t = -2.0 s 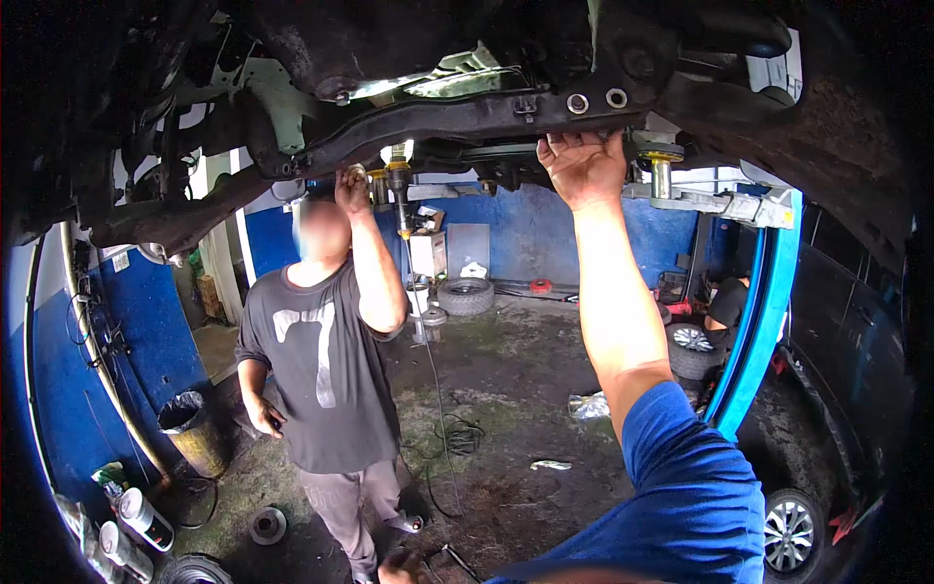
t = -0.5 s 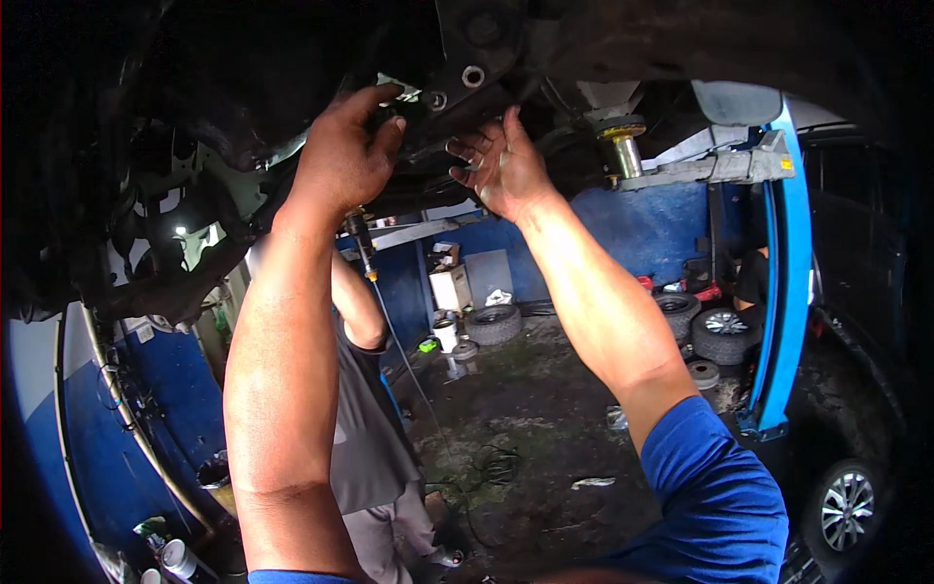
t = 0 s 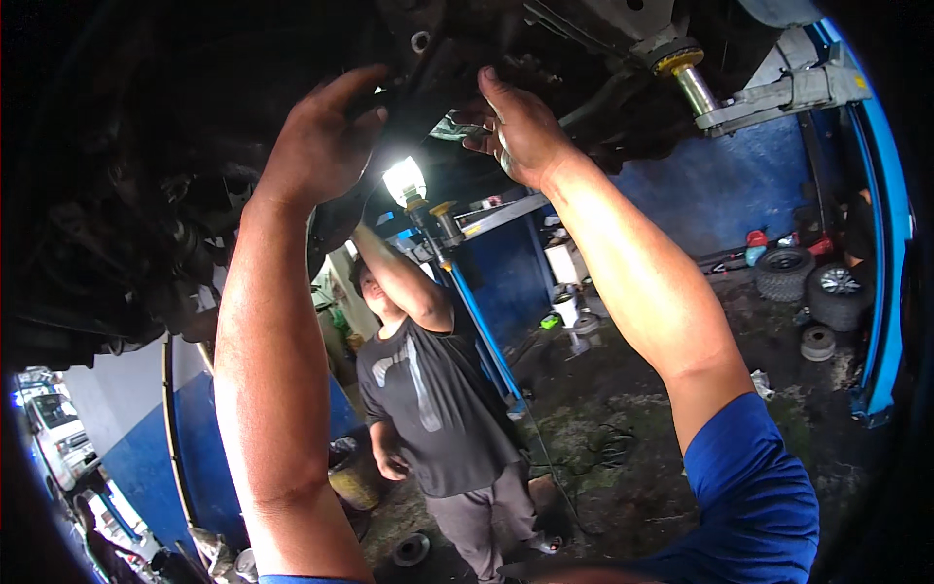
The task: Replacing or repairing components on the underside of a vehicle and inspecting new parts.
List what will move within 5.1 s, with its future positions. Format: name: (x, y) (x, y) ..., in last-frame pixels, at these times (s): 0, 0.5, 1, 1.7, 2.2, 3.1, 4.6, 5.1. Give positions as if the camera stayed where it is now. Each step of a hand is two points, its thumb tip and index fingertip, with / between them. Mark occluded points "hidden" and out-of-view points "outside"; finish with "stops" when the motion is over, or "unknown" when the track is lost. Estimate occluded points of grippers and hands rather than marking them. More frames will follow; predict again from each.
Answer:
left hand: (377, 114)/(380, 69) (386, 89)/(365, 75) (391, 94)/(399, 73) (402, 83)/(408, 59) (447, 93)/(429, 48) (444, 106)/(431, 87) (457, 491)/(457, 504) outside/(414, 581)
right hand: (489, 69)/(466, 87) (478, 76)/(450, 105) (490, 63)/(470, 81) (518, 54)/(484, 78) (528, 51)/(494, 71) (548, 49)/(518, 65) (568, 249)/(561, 264) (442, 557)/outside

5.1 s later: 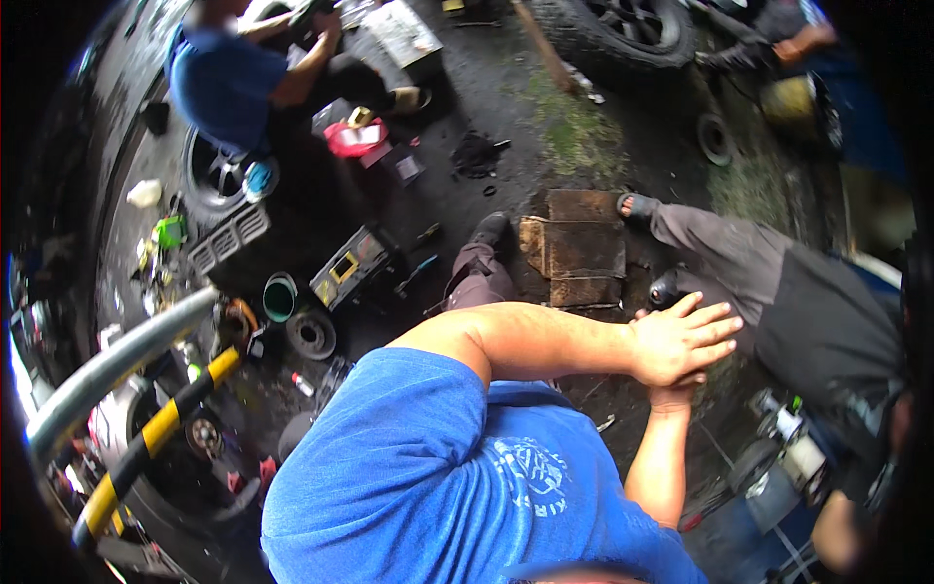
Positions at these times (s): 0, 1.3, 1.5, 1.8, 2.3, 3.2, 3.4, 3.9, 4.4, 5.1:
red, white and blue rag: (260, 180) (260, 180) (260, 180) (260, 180) (260, 180) (260, 180) (260, 180) (245, 181) (353, 325) (414, 339)
left hand: (689, 378)/(726, 346) (422, 471)/(417, 472) (396, 463)/(390, 462) (367, 435)/(360, 431) (318, 428)/(314, 427) (291, 312)/(292, 307) (285, 230)/(289, 225) (251, 185)/(252, 184) (372, 325)/(379, 325) (421, 320)/(426, 326)
right hand: (729, 351)/(689, 318) (577, 326)/(582, 316) (569, 348)/(576, 341) (570, 386)/(572, 384) (499, 422)/(499, 430) (470, 365)/(476, 364) (422, 390)/(432, 382) (390, 366)/(402, 357) (373, 313)/(366, 319) (406, 341)/(409, 330)

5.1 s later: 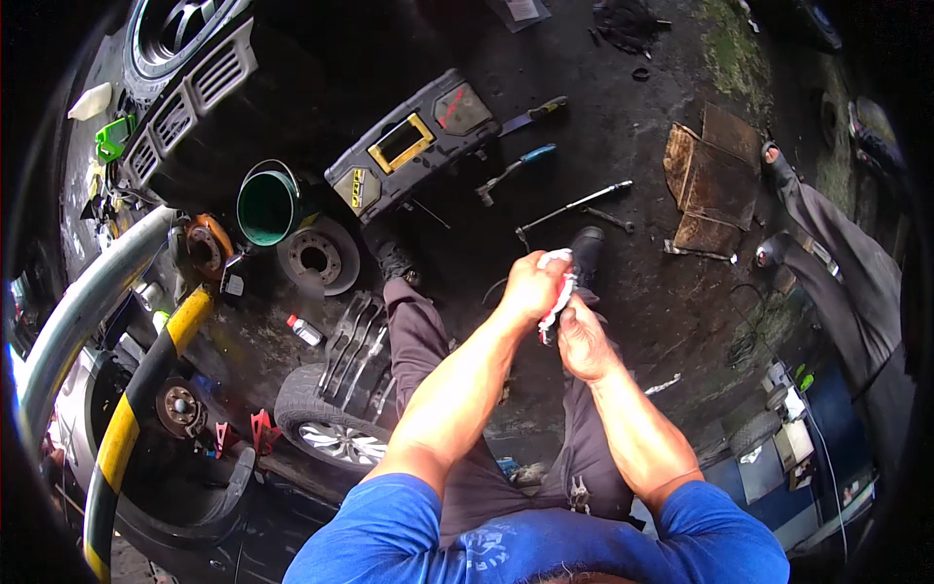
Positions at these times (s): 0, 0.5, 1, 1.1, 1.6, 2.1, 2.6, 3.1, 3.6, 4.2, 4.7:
red, white and blue rag: (556, 292) (392, 274) (323, 220) (310, 203) (313, 178) (352, 224) (340, 235) (325, 243) (346, 241) (437, 176) (370, 185)
black toolbox with yellow handle: (413, 147) (413, 147) (388, 132) (380, 125) (386, 123) (393, 122) stops
gray tray of sockets: hidden hidden (416, 154) (416, 154) (416, 154) (416, 154) (416, 154) (415, 153) (482, 234) (516, 280) (520, 281)
left hand: (563, 255)/(562, 264) (382, 246)/(369, 242) (319, 191)/(312, 184) (301, 176)/(299, 172) (296, 150)/(295, 144) (332, 203)/(336, 191) (316, 217)/(318, 202) (300, 231)/(304, 213) (301, 227)/(326, 214) (439, 139)/(435, 115) (426, 157)/(422, 143)
right hand: (574, 309)/(547, 274) (491, 157)/(523, 124) (447, 71)/(469, 38) (430, 53)/(452, 22) (464, 105)/(479, 89) (447, 64)/(455, 49) (471, 97)/(481, 103) (395, 172)/(411, 157) (452, 257)/(466, 245) (493, 296)/(508, 290) (499, 295)/(512, 289)

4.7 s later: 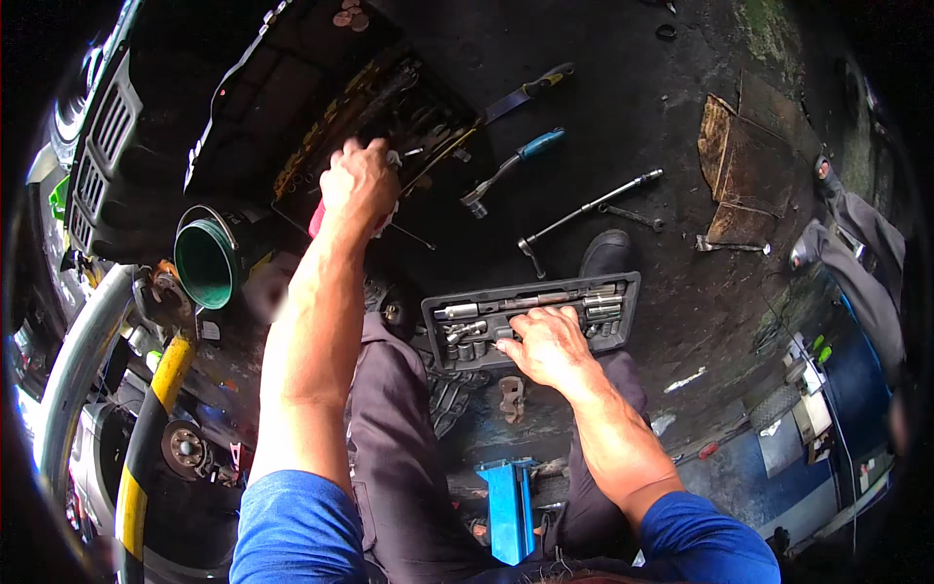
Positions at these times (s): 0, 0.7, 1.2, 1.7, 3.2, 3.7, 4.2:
red, white and blue rag: (320, 219) (384, 163) (396, 197) (366, 149) (300, 166) (350, 108) (303, 190)
gray tray of sockets: (531, 321) (531, 319) (527, 317) (532, 317) (552, 317) (552, 314) (531, 312)
left hand: (389, 167)/(384, 148) (386, 110)/(367, 101) (402, 144)/(389, 124) (352, 135)/(346, 128) (387, 118)/(362, 66) (364, 126)/(335, 79) (304, 140)/(280, 125)
right hand: (505, 346)/(521, 334) (506, 344)/(520, 330) (503, 342)/(518, 329) (506, 340)/(520, 328) (529, 338)/(543, 327) (529, 336)/(541, 317) (508, 337)/(521, 319)

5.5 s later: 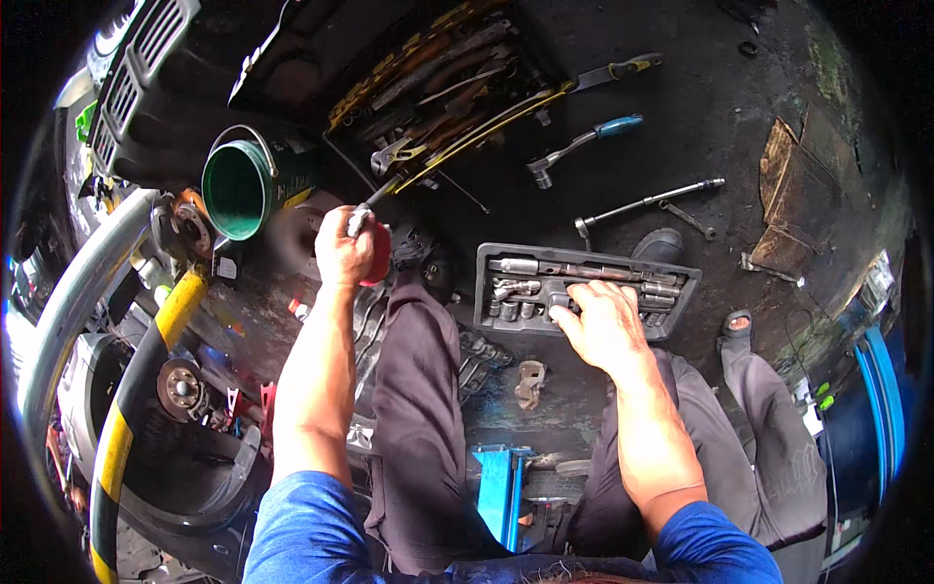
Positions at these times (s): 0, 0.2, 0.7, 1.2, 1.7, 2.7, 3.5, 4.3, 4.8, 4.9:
red, white and blue rag: (376, 251) (382, 255) (385, 268) (397, 310) (444, 326) (498, 312) (524, 340) (557, 355) stops
gray tray of sockets: (585, 293) (580, 296) (574, 285) (472, 125) (445, 89) stops
L-shaped steel socket wrench: (382, 193) (385, 193) (389, 193) (349, 194) (425, 195) hidden hidden hidden hidden hidden
blue-handled ratchet: (585, 142) (585, 142) (585, 142) (585, 142) (585, 142) (585, 142) (596, 170) (632, 224) (654, 242) (659, 244)
short chrome socket: (543, 181) (543, 181) (543, 181) (543, 181) (543, 181) (543, 181) (543, 181) (613, 159) (642, 175) (646, 179)
left hand: (370, 216)/(360, 215) (367, 216)/(358, 218) (371, 221)/(364, 215) (348, 256)/(360, 218) (421, 264)/(427, 234) (483, 259)/(470, 223) (518, 299)/(506, 249) (553, 310)/(549, 259) stops
right hand: (559, 314)/(574, 297) (555, 315)/(568, 298) (548, 304)/(564, 287) (445, 148)/(473, 131) (422, 124)/(426, 120) (518, 127)/(518, 150) (569, 179)/(557, 168) (624, 187)/(637, 171) (655, 205)/(669, 183) (659, 209)/(673, 189)

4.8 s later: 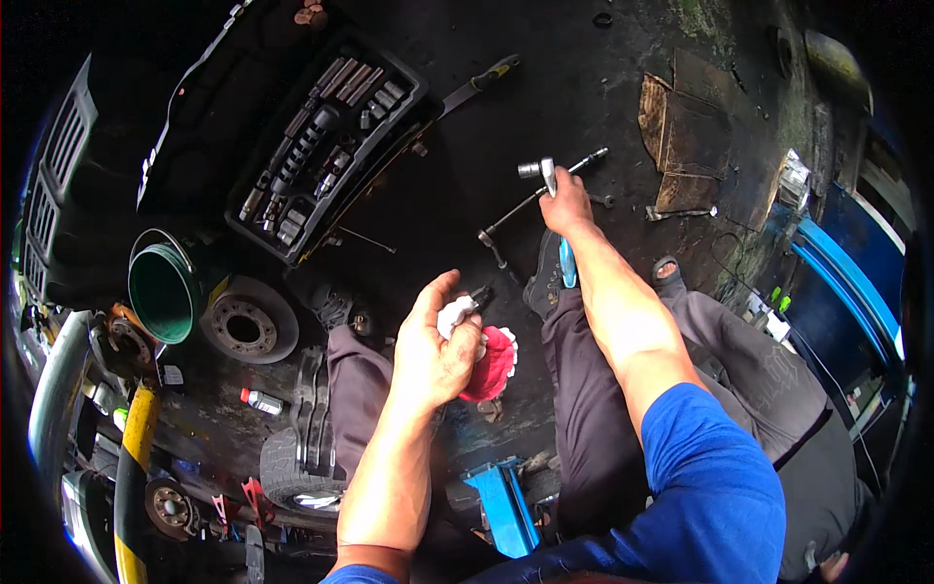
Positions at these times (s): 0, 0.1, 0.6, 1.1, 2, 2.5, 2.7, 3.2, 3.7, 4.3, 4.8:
red, white and blue rag: (490, 359) (494, 357) (505, 313) (460, 293) (496, 342) (492, 334) (488, 336) (508, 321) (543, 326) (499, 313) (461, 345)
blue-handled ratchet: (560, 226) (566, 227) (558, 375) (518, 377) (663, 238) (710, 183) stops
short chrome socket: (527, 171) (532, 172) hidden hidden hidden (573, 272) (605, 239) (685, 204) (713, 194) (721, 203) hidden
left hand: (469, 319)/(453, 272) (472, 318)/(456, 272) (487, 283)/(433, 237) (443, 267)/(434, 266) (493, 293)/(493, 267) (483, 297)/(484, 266) (479, 297)/(479, 276) (498, 286)/(496, 271) (539, 296)/(534, 274) (511, 295)/(497, 271) (441, 300)/(457, 300)
right hand: (548, 193)/(557, 168) (553, 196)/(562, 173) (509, 321)/(509, 274) (487, 316)/(477, 272) (521, 336)/(510, 311) (566, 257)/(565, 241) (601, 226)/(594, 222) (670, 203)/(666, 203) (702, 194)/(701, 196) (530, 288)/(515, 255) (502, 360)/(505, 277)

